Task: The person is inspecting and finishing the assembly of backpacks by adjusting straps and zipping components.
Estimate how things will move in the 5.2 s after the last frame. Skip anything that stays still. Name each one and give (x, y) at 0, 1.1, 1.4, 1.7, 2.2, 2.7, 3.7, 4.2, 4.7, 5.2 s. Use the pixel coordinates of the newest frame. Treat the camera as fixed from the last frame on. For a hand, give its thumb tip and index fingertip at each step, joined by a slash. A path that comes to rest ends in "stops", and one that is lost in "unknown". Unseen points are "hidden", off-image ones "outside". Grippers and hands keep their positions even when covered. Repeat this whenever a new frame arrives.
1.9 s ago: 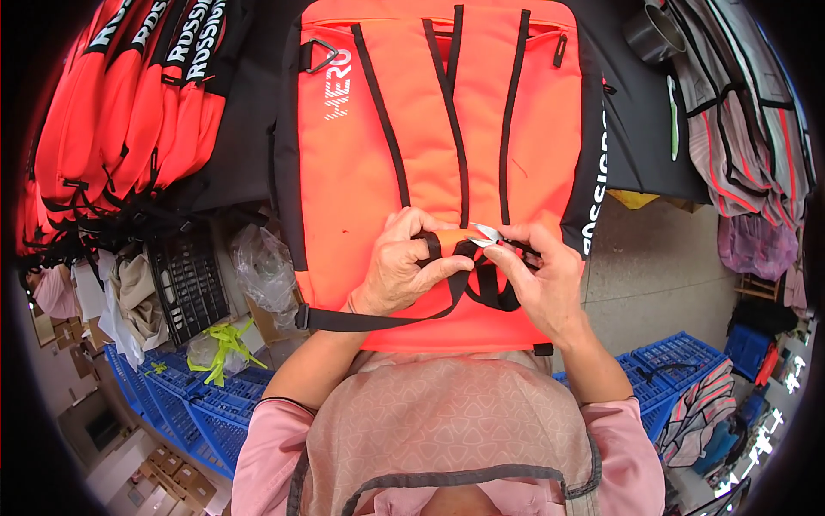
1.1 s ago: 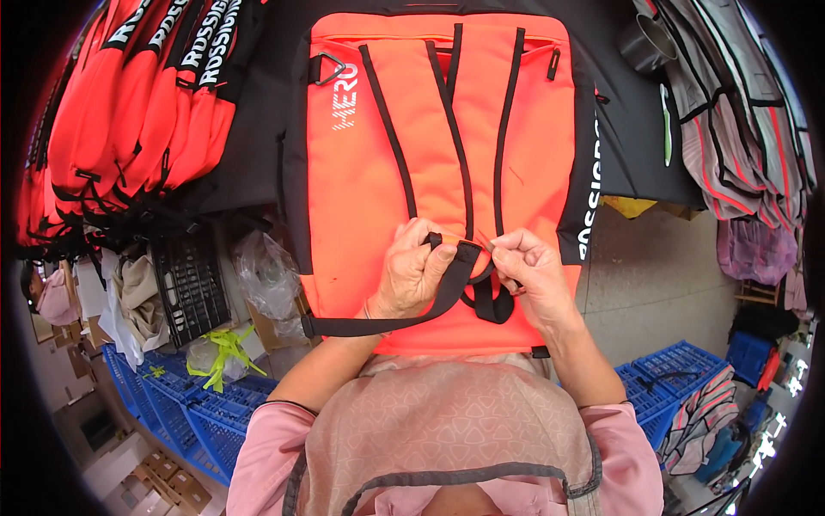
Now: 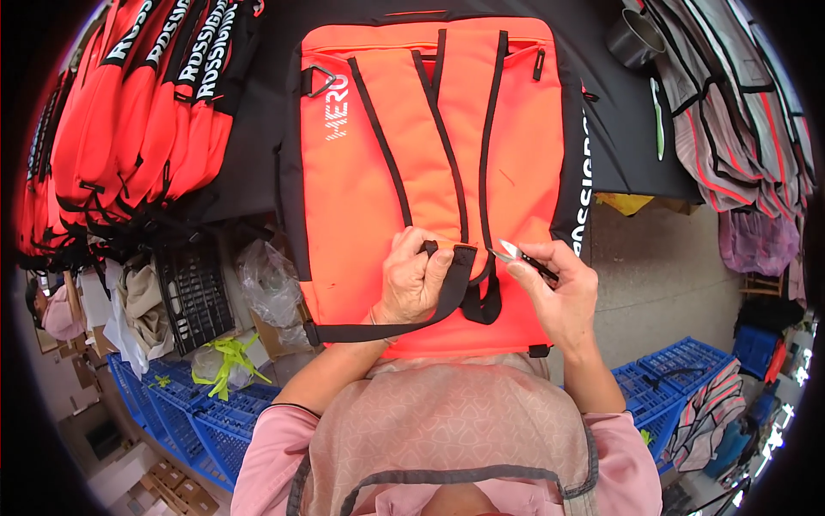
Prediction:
black thread snips with orange cord: (526, 259) (537, 252) (544, 279) (510, 285) (516, 277) (550, 254) (525, 282) (524, 282) (553, 274) (548, 257)
left hand: (454, 254)/(450, 262) (471, 280)/(468, 261) (460, 280)/(475, 261) (464, 277)/(477, 259) (463, 276)/(471, 264) (460, 276)/(473, 269) (469, 277)/(483, 260) (467, 278)/(477, 264) (470, 269)/(479, 256) (466, 249)/(465, 240)
right hand: (510, 267)/(520, 253) (529, 258)/(532, 250) (525, 284)/(537, 271) (490, 284)/(499, 262) (493, 275)/(498, 272) (526, 251)/(528, 247) (510, 285)/(528, 279) (510, 284)/(527, 279) (522, 269)/(526, 270) (525, 260)/(543, 232)

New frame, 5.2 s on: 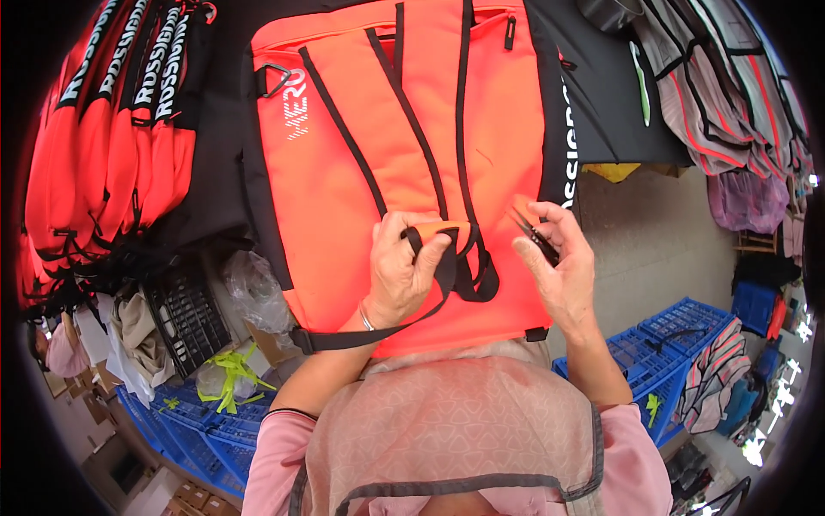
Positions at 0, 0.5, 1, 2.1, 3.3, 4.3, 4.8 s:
black thread snips with orange cord: (538, 239) (497, 242) (464, 192) (481, 260) stops
left hand: (449, 239)/(447, 229) (418, 209)/(440, 228) (423, 218)/(424, 241) (450, 246)/(419, 266) (460, 255)/(443, 271) stops
right hand: (513, 244)/(530, 212) (474, 255)/(494, 227) (445, 199)/(450, 199) (491, 267)/(489, 260) (490, 279)/(487, 271) (486, 275)/(489, 266) (491, 284)/(481, 276)

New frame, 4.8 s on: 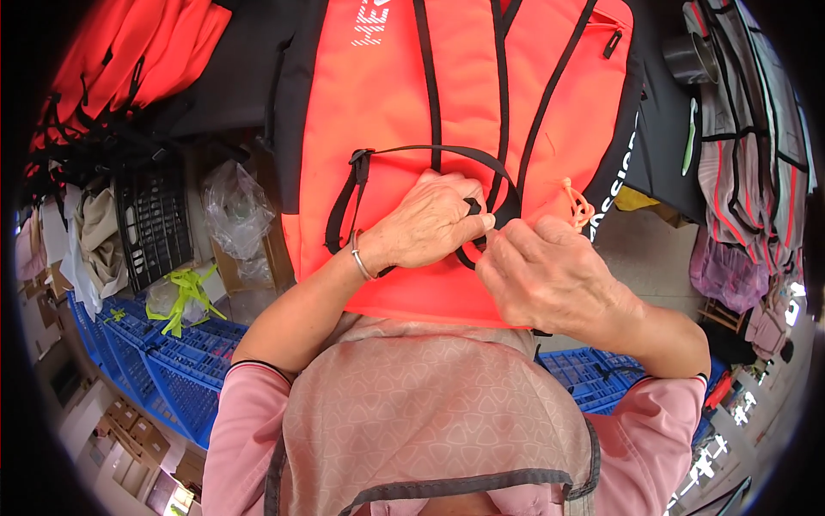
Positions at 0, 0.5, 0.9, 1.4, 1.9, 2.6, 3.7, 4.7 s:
black thread snips with orange cord: (507, 240) (505, 240) (536, 264) (621, 151) (595, 57) (658, 59) (650, 56) (650, 56)
white and green toothbrush: (690, 137) (690, 137) (690, 137) (690, 137) (690, 137) (690, 137) (698, 72) (728, 109)
left hand: (489, 225)/(466, 234) (487, 223)/(468, 227) (486, 224)/(470, 220) (272, 284)/(272, 274) (550, 28)/outside (472, 140)/(486, 73) unknown
right hand: (520, 269)/(515, 258) (517, 255)/(522, 241) (540, 278)/(545, 252) (597, 149)/(604, 147) (576, 46)/(571, 53) (640, 55)/(648, 55) (709, 69)/(706, 71) (734, 129)/(733, 120)

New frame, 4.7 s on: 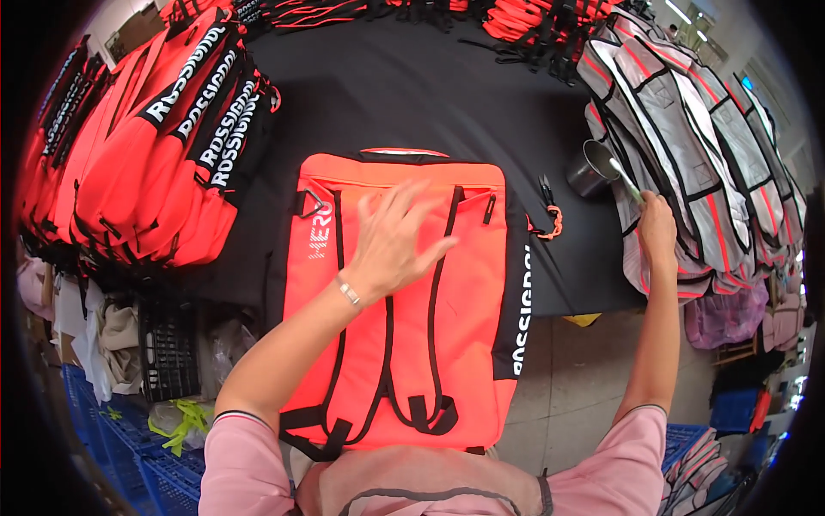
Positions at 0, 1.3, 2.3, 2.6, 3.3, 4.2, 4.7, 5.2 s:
white and green toothbrush: (634, 191) (497, 204) (416, 197) (370, 192) (440, 195) (409, 194) (458, 195) (492, 198)
left hand: (447, 249)/(436, 199) (448, 296)/(442, 248) (432, 320)/(393, 245) unknown
right hand: (646, 204)/(644, 196) (524, 206)/(527, 202) (444, 196)/(447, 190) (392, 195)/(401, 191) (471, 194)/(476, 189) (436, 193)/(443, 187) (481, 191)/(488, 189) (516, 198)/(525, 194)

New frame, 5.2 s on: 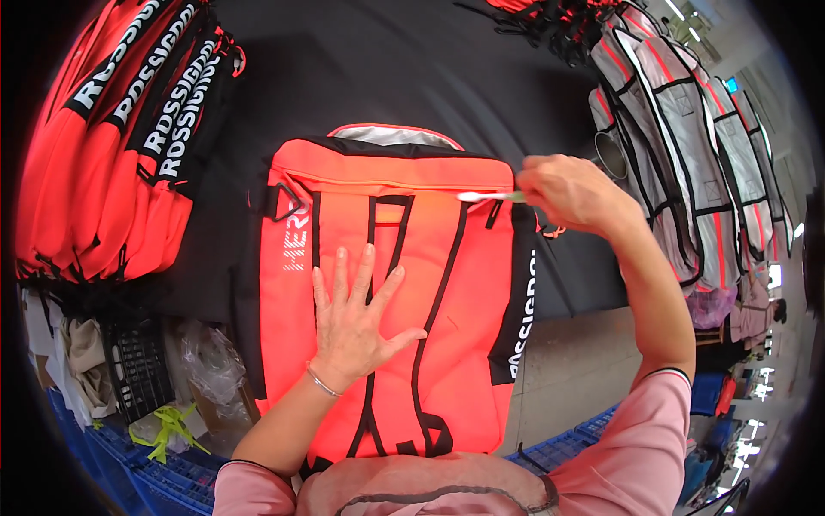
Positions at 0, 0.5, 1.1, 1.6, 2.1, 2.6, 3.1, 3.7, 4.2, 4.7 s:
white and green toothbrush: (505, 196) (450, 194) (474, 204) (514, 213) (445, 190) (427, 204) (468, 214) (604, 239) stops
left hand: (418, 335)/(401, 267) (426, 353)/(411, 290) (424, 357)/(415, 305) unknown
right hand: (530, 197)/(539, 193) (477, 196)/(483, 191) (503, 207)/(511, 203) (548, 217)/(556, 214) (482, 199)/(485, 194) (458, 203)/(466, 198) (501, 220)/(511, 215) (615, 264)/(619, 252) (510, 212)/(517, 211) (522, 248)/(525, 254)

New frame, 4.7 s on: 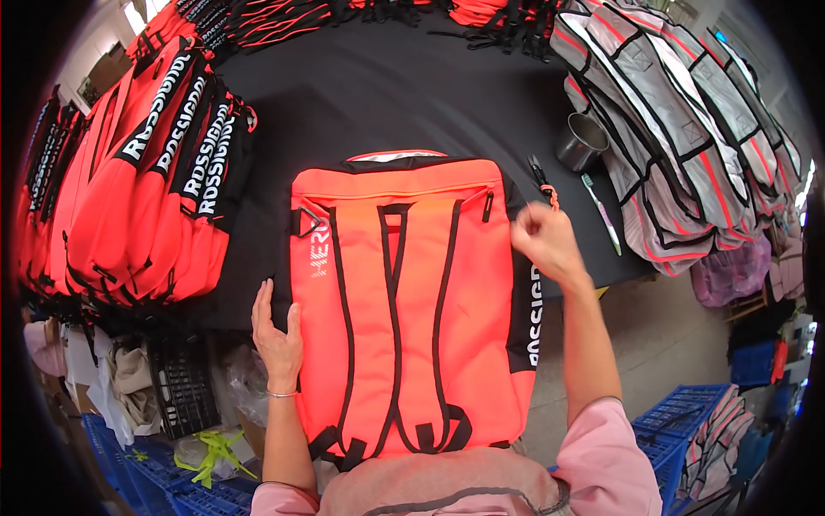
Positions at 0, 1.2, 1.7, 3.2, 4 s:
orange and black backpack: (410, 307) (325, 132) (379, 270) (95, 155) (106, 148)
right hand: (515, 231)/(520, 236) (671, 62)/(646, 91) (498, 274)/(512, 240) (172, 49)/(179, 31) (156, 84)/(173, 60)

